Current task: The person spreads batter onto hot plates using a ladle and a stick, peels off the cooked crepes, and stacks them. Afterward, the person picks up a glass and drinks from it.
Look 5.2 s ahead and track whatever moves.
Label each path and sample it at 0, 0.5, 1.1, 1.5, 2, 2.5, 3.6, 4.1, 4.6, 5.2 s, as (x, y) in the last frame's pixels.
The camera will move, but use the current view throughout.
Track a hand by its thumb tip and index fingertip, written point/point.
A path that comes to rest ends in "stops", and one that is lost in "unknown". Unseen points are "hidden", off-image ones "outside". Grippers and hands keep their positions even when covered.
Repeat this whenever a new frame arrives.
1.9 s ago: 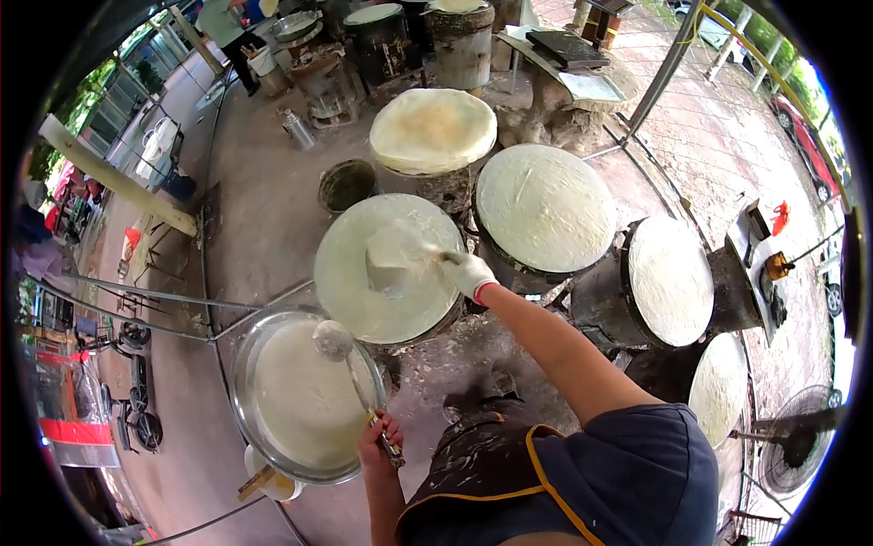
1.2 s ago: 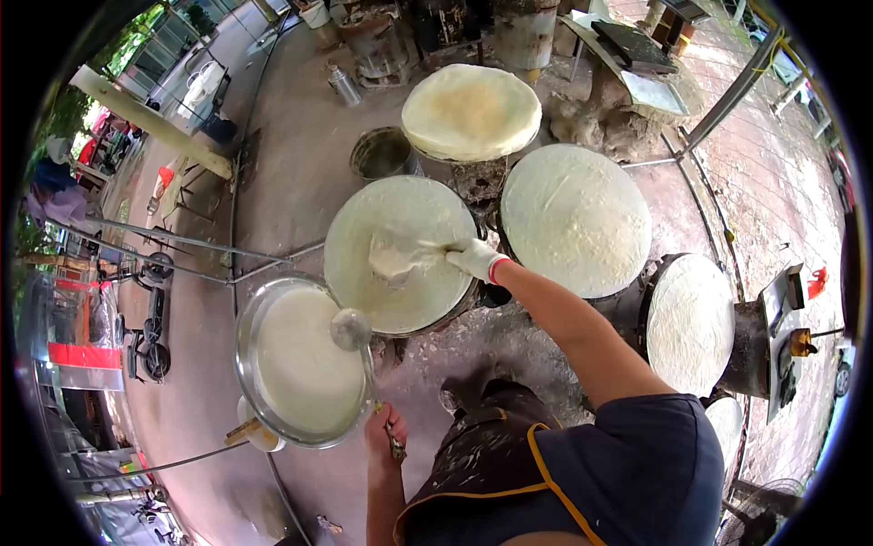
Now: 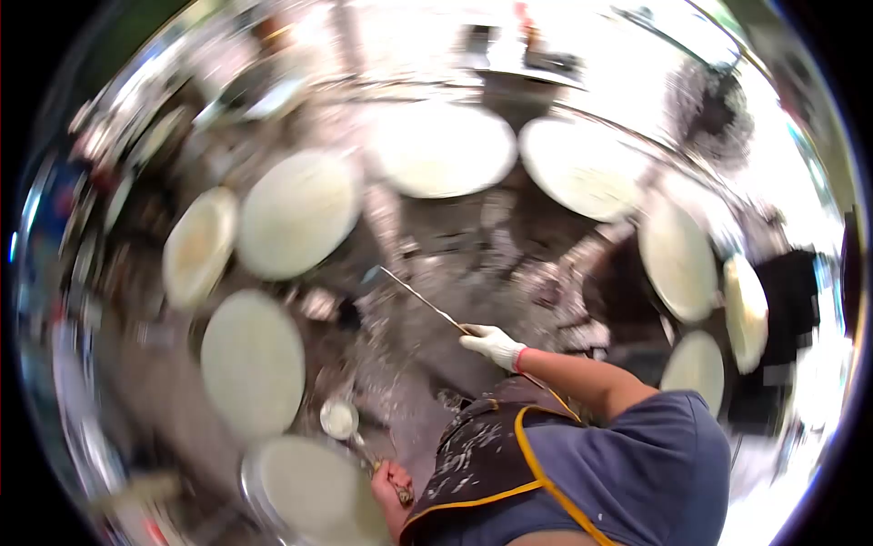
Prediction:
metal ladle: (357, 442) (566, 302) (644, 293) (631, 289) (607, 285) (629, 296) (650, 328) (657, 317) (645, 310) (646, 330)
long flat spreading stick: (450, 321) (707, 320) (701, 322) (697, 326) (730, 275) (724, 351) (758, 406) (808, 340) (768, 321) (717, 299)
thin round crepe: (678, 259) (678, 259) (678, 259) (676, 263) (686, 256) (697, 299) (721, 384) (757, 358) (770, 309) hidden
thin round crepe: (693, 369) (693, 369) (693, 369) (693, 369) (693, 369) (693, 369) (704, 393) (746, 358) (762, 309) hidden
left hand: (383, 460)/(386, 468) (556, 337)/(562, 342) (639, 314)/(639, 318) (625, 307)/(625, 312) (601, 303)/(601, 308) (619, 306)/(621, 310) (641, 338)/(641, 342) (651, 328)/(652, 332) (639, 325)/(640, 329) (643, 357)/(648, 359)
right hand: (463, 340)/(460, 329) (710, 308)/(702, 313) (701, 315)/(695, 317) (699, 311)/(688, 318) (730, 267)/(724, 268) (720, 345)/(715, 343) (743, 415)/(739, 414) (799, 355)/(797, 351) (771, 328)/(770, 326) (719, 312)/(720, 305)

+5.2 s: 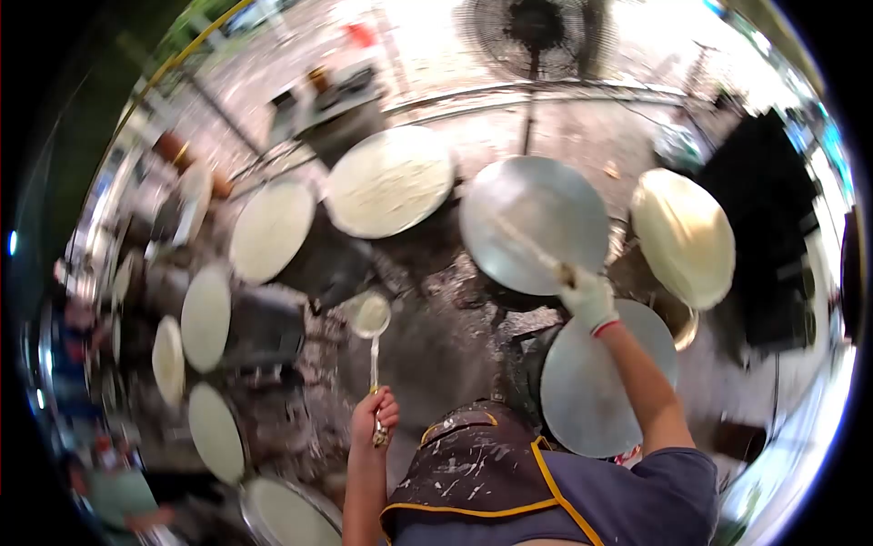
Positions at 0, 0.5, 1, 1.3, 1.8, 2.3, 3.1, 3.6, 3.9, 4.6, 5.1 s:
metal ladle: (374, 360) (291, 530) (315, 541) outside outside (321, 520) (645, 430) (639, 364) (637, 344) (593, 328) (573, 334)
long flat spreading stick: (552, 265) (292, 488) (294, 532) outside (218, 537) (415, 506) (638, 477) (630, 452) (626, 447) (641, 437) (623, 399)
left hand: (377, 389)/(383, 391) (308, 537)/(311, 538) (330, 544)/outside outside outside (326, 538)/(323, 542) (605, 462)/(604, 454) (599, 377)/(603, 371) (594, 357)/(600, 347) (530, 328)/(561, 320) (509, 364)/(527, 349)
right hand: (560, 282)/(566, 268) (303, 493)/(301, 486) (293, 531)/(300, 530) outside (221, 540)/(222, 535) (434, 520)/(422, 507) (627, 488)/(636, 478) (613, 465)/(618, 457) (624, 448)/(627, 438) (630, 437)/(631, 428) (623, 413)/(617, 406)

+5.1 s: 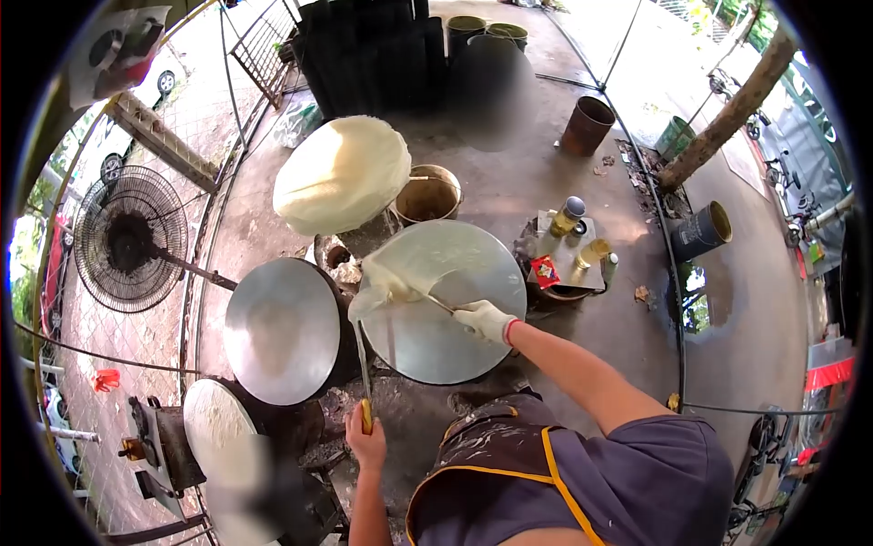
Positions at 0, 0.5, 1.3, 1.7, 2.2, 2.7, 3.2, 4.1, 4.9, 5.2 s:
metal ladle: (362, 352) (331, 361) (436, 400) (458, 403) (457, 409) (368, 482) (373, 526) (513, 448) (488, 436) (493, 428)
long flat spreading stick: (447, 308) (485, 280) (493, 253) (481, 264) (503, 333) (465, 405) (471, 412) (540, 320) (547, 323) (540, 307)
left hand: (373, 421)/(361, 403) (390, 407)/(387, 405) (481, 450)/(472, 450) (502, 451)/(493, 452) (492, 458)/(481, 455) (434, 526)/(428, 522) outside (551, 482)/(546, 475) (517, 480)/(513, 472) (520, 465)/(518, 457)
right hand: (460, 314)/(455, 314) (485, 281)/(480, 285) (494, 263)/(499, 271) (489, 281)/(488, 285) (523, 332)/(515, 332) (470, 417)/(463, 414) (467, 420)/(460, 421) (550, 335)/(548, 333) (547, 330)/(541, 316) (542, 311)/(533, 302)

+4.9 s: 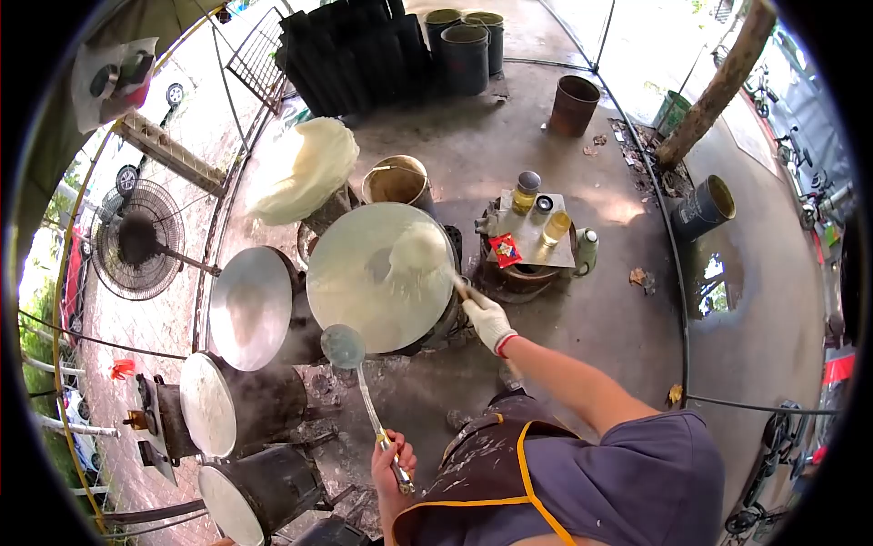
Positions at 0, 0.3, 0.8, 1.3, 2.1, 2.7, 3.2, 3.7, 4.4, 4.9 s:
metal ladle: (366, 393) (370, 386) (394, 382) (372, 346) (261, 344) (236, 291) (214, 292) (200, 313) (198, 345) (170, 369)
long flat spreading stick: (465, 293) (458, 278) (429, 277) (460, 324) (392, 296) (271, 305) (243, 302) (251, 303) (243, 288) (233, 312)
left hand: (394, 444)/(391, 436) (396, 429)/(395, 420) (416, 417)/(417, 413) (409, 372)/(401, 375) (283, 381)/(282, 375) (240, 325)/(237, 322) (219, 328)/(215, 323) (200, 351)/(196, 335) (200, 388)/(195, 372) (192, 390)/(190, 385)
right hand: (463, 300)/(460, 287) (458, 281)/(453, 273) (438, 283)/(432, 281) (464, 329)/(459, 329) (398, 303)/(394, 296) (271, 319)/(280, 312) (241, 308)/(248, 307) (246, 305)/(253, 302) (241, 292)/(246, 291) (236, 307)/(242, 310)

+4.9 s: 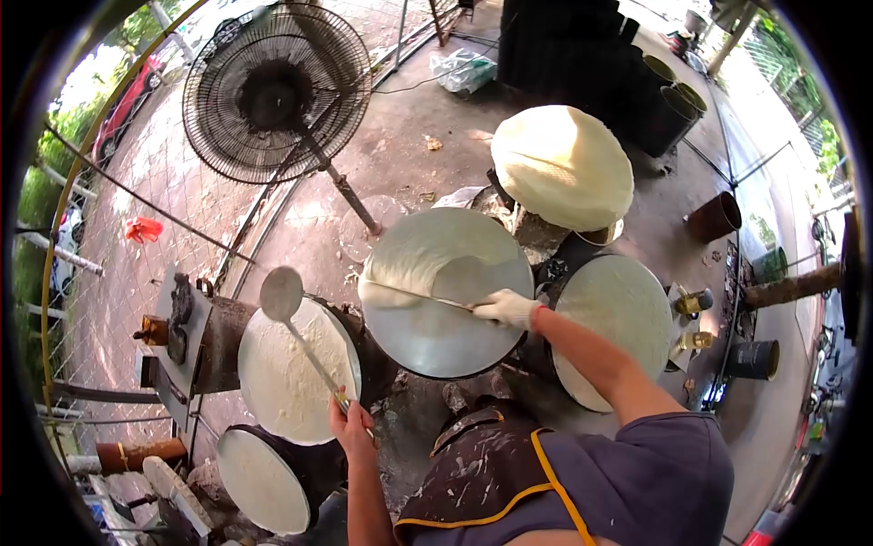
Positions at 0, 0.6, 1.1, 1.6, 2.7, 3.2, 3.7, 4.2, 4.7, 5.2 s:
metal ladle: (307, 348) (318, 435) (350, 454) (360, 462) (335, 510) (387, 505) (449, 476) (399, 473) (409, 460) (447, 451)
long flat spreading stick: (457, 304) (467, 257) (492, 271) (494, 348) (441, 418) (511, 386) (525, 407) (516, 327) (517, 376) (522, 328)
left hand: (354, 402)/(345, 388) (368, 467)/(359, 456) (397, 484)/(389, 472) (396, 502)/(392, 487) (355, 545)/(356, 540) (407, 537)/(411, 531) (471, 518)/(469, 510) (420, 515)/(422, 507) (419, 501)/(420, 493) (457, 492)/(460, 483)
right hand: (477, 305)/(470, 305) (478, 269)/(486, 282) (497, 277)/(504, 287) (516, 353)/(509, 349) (441, 429)/(439, 430) (510, 399)/(508, 403) (536, 421)/(532, 420) (517, 339)/(516, 321) (519, 393)/(515, 385) (523, 338)/(519, 329)

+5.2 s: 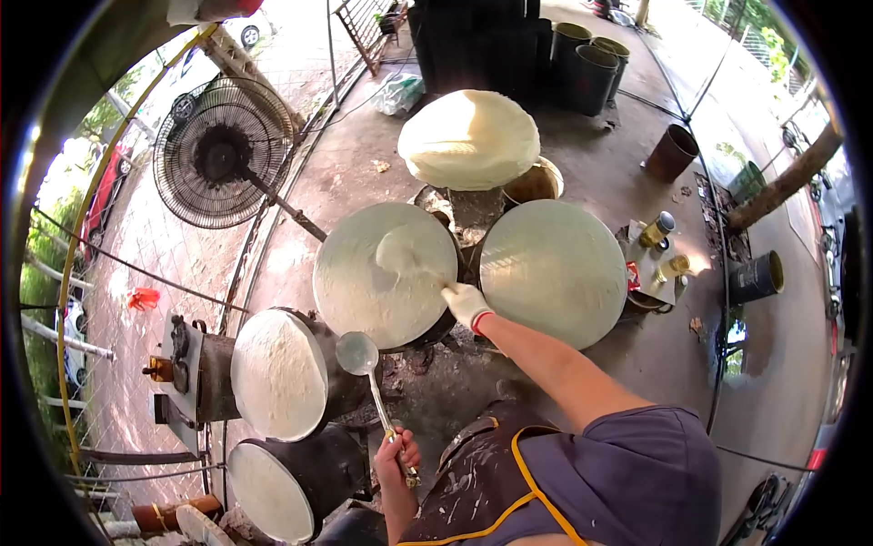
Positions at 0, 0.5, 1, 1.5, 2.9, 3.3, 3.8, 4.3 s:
metal ladle: (377, 396) (393, 402) (382, 349) (376, 390) (738, 361) (734, 331) (757, 338) (779, 370)
long flat spreading stick: (443, 283) (433, 267) (429, 351) (439, 354) (748, 351) (745, 327) (765, 326) (788, 350)
open drinking glass of yellow tea: (672, 268) (672, 268) (672, 268) (672, 268) (672, 268) (671, 267) (739, 276) (836, 374)
left hand: (395, 438)/(398, 429) (408, 432)/(414, 435) (414, 371)/(411, 377) (387, 417)/(392, 420) (686, 295)/(676, 272) (684, 275)/(675, 254) (751, 287)/(750, 260) unknown
right hand: (444, 290)/(444, 286) (434, 270)/(434, 271) (438, 359)/(436, 363) (448, 359)/(442, 353) (737, 363)/(734, 362) (735, 335)/(732, 335) (756, 342)/(754, 341) (778, 373)/(776, 371)

